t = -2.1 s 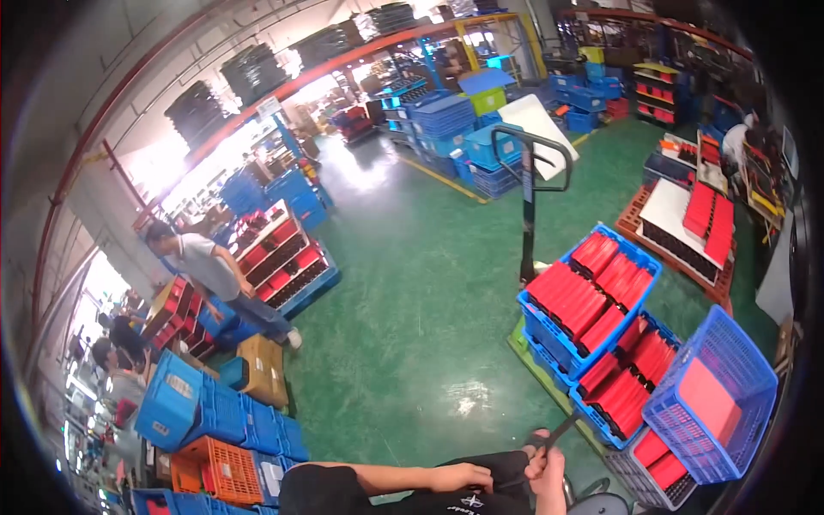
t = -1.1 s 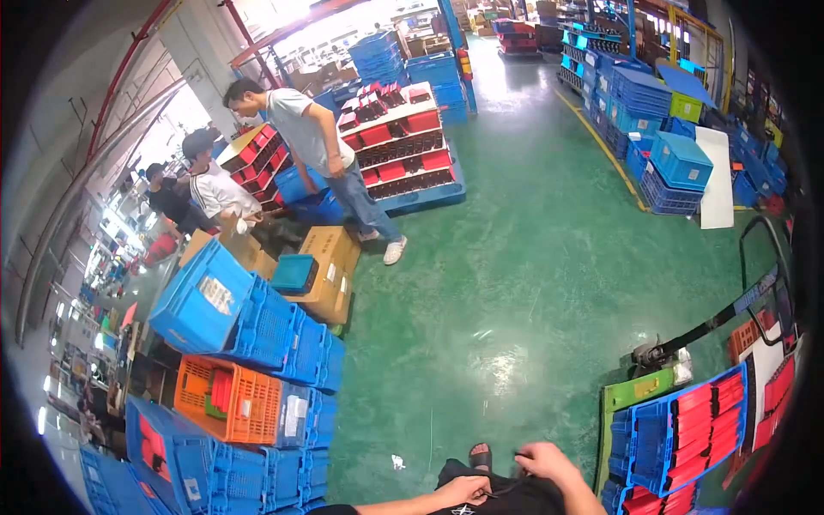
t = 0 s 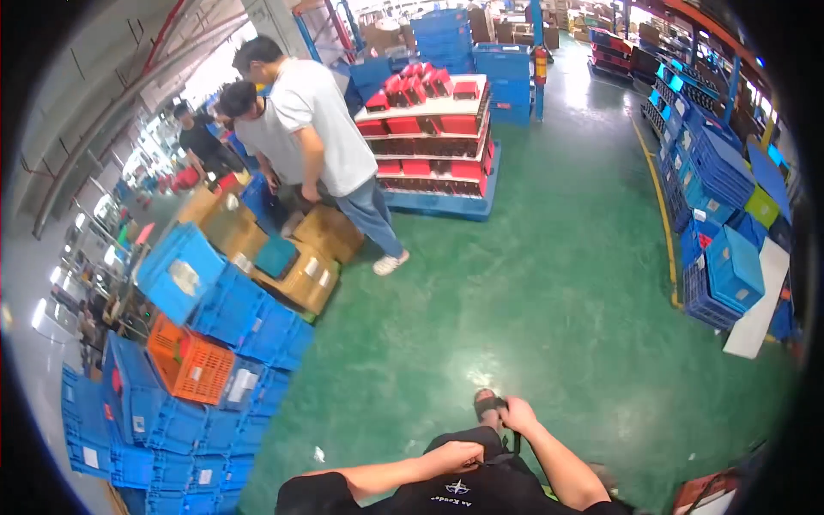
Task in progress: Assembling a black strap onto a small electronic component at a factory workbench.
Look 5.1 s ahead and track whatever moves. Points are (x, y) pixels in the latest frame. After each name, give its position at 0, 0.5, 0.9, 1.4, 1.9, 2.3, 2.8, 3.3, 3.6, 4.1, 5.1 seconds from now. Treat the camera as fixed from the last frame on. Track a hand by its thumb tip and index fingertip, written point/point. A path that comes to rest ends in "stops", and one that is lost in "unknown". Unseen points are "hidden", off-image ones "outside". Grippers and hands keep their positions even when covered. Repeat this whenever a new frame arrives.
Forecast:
black strap with buckle: (502, 451) (502, 380) (509, 337) (493, 315) (434, 305) (385, 303) (333, 300) (293, 297) (286, 299) (284, 301) (285, 285)
left hand: (474, 468)/(476, 461) (492, 388)/(492, 381) (504, 346)/(501, 344) (493, 331)/(483, 325) (439, 316)/(428, 313) (389, 318)/(383, 318) (346, 301)/(340, 302) (297, 304)/(292, 303) (287, 304)/(282, 301) (280, 305)/(276, 301) (275, 288)/(277, 285)
right hand: (498, 412)/(499, 401) (509, 365)/(501, 363) (516, 326)/(508, 332) (491, 304)/(485, 304) (433, 296)/(429, 303) (384, 304)/(385, 309) (344, 291)/(345, 296) (294, 290)/(292, 290) (292, 296)/(288, 298) (288, 302)/(284, 302) (289, 287)/(287, 291)

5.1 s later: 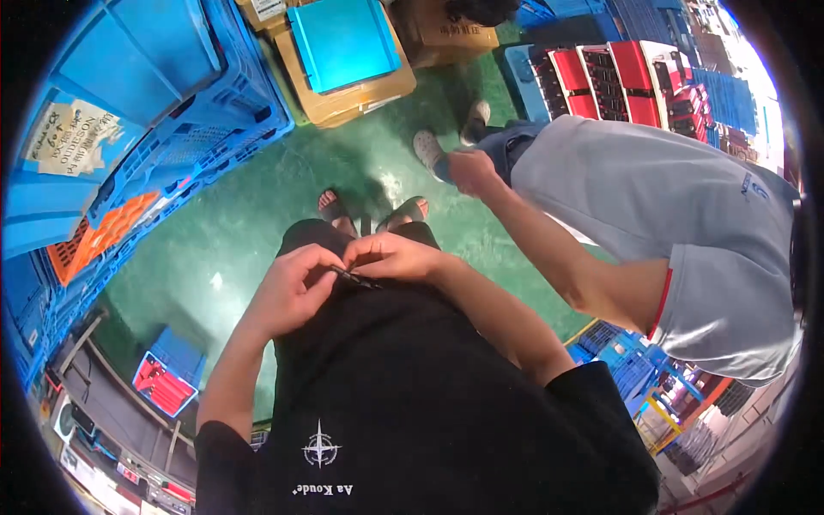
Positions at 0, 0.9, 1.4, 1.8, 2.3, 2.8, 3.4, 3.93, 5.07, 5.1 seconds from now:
black strap with buckle: (353, 277) (347, 265) (369, 303) (365, 307) (342, 316) (340, 328) (343, 320) (328, 314) hidden hidden
left hand: (330, 277)/(336, 268) (316, 327)/(321, 318) (315, 340)/(319, 330) (322, 341)/(326, 336) (321, 340)/(325, 335) (320, 343)/(323, 336) (326, 329)/(328, 318) (332, 320)/(323, 312) (330, 278)/(326, 263) (332, 278)/(328, 263)
right hand: (356, 276)/(345, 275) (341, 152)/(345, 139) (411, 234)/(414, 223) (402, 251)/(395, 244) (351, 312)/(339, 309) (351, 320)/(338, 317) (346, 311)/(334, 304) (344, 308)/(333, 298) (336, 267)/(339, 264) (336, 266)/(338, 264)

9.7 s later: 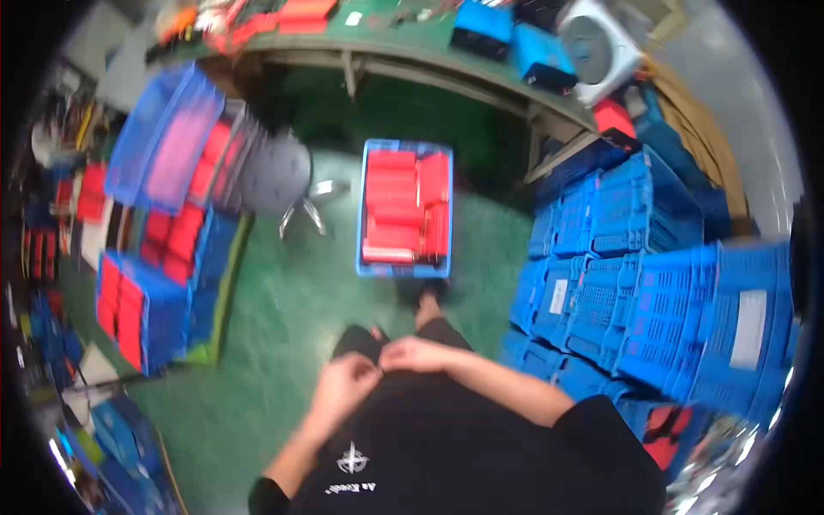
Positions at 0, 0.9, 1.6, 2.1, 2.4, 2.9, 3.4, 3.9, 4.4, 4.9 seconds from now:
black strap with buckle: (382, 370) (383, 304) (399, 290) (379, 271) (373, 266) (364, 324) (286, 319) (269, 273) (290, 199) (294, 125)
left hand: (380, 372)/(370, 368) (384, 319)/(367, 309) (384, 318)/(375, 297) (398, 308)/(391, 291) (391, 306)/(383, 292) (373, 355)/(358, 354) (277, 337)/(274, 336) (264, 284)/(261, 286) (287, 202)/(282, 206) (280, 132)/(276, 132)
right hand: (383, 366)/(382, 370) (393, 302)/(378, 294) (422, 259)/(424, 260) (358, 232)/(389, 240) (359, 216)/(382, 229) (361, 282)/(368, 292) (317, 323)/(325, 315) (273, 290)/(280, 277) (403, 261)/(396, 261) (363, 182)/(360, 187)

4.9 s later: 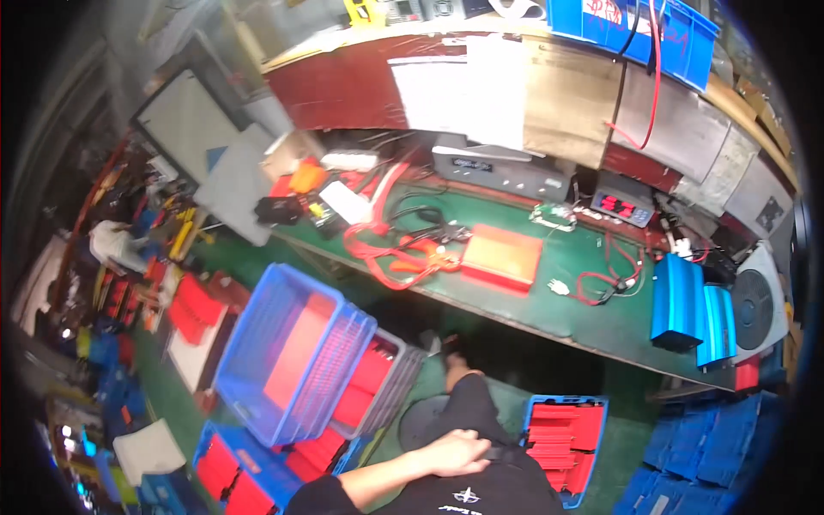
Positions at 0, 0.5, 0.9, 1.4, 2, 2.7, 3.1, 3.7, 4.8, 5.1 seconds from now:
black strap with buckle: (500, 453) (428, 413) (439, 403) (431, 411) (367, 377) (442, 379) (438, 382) (459, 387) (468, 396) (487, 397)
left hand: (485, 463)/(476, 451) (419, 426)/(417, 421) (420, 422)/(418, 419) (418, 421)/(417, 414) (398, 385)/(397, 385) (445, 399)/(435, 375) (446, 392)/(441, 378) (446, 404)/(447, 390) (439, 415)/(444, 398) (457, 406)/(467, 394)
right hand: (534, 455)/(528, 454) (508, 435)/(513, 430) (441, 400)/(450, 394) (439, 410)/(448, 399) (545, 395)/(544, 404) (457, 374)/(457, 379) (447, 381)/(449, 386) (480, 367)/(479, 371) (519, 373)/(509, 386) (540, 388)/(527, 391)

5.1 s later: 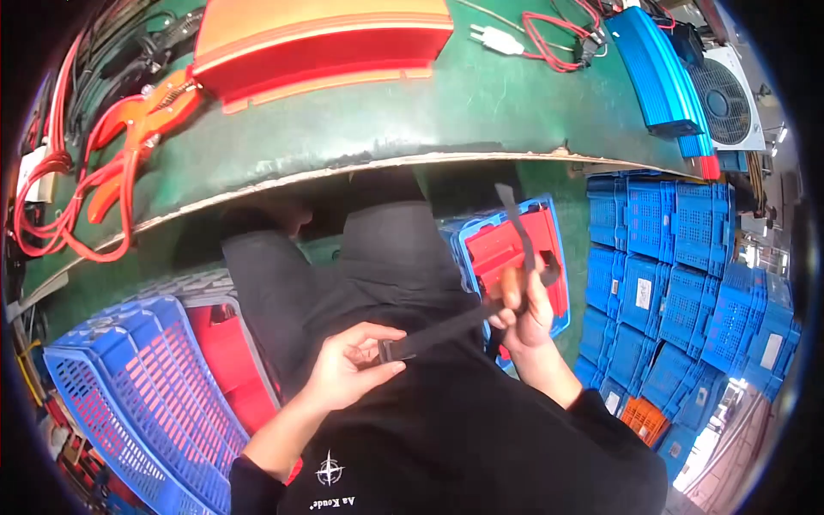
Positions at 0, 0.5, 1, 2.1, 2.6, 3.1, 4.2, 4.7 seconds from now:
black strap with buckle: (444, 330) (400, 307) (402, 308) (386, 306) (381, 331) (363, 362) (365, 370) (358, 366)
left hand: (398, 370)/(399, 338) (357, 360)/(365, 347) (361, 363)/(363, 350) (356, 362)/(352, 346) (337, 373)/(359, 338) (349, 374)/(367, 340) (354, 375)/(371, 339) (364, 372)/(363, 345)
right hand: (542, 265)/(518, 280) (437, 220)/(435, 227) (432, 229)/(434, 245) (425, 199)/(409, 192) (395, 295)/(389, 284) (380, 366)/(371, 360) stops

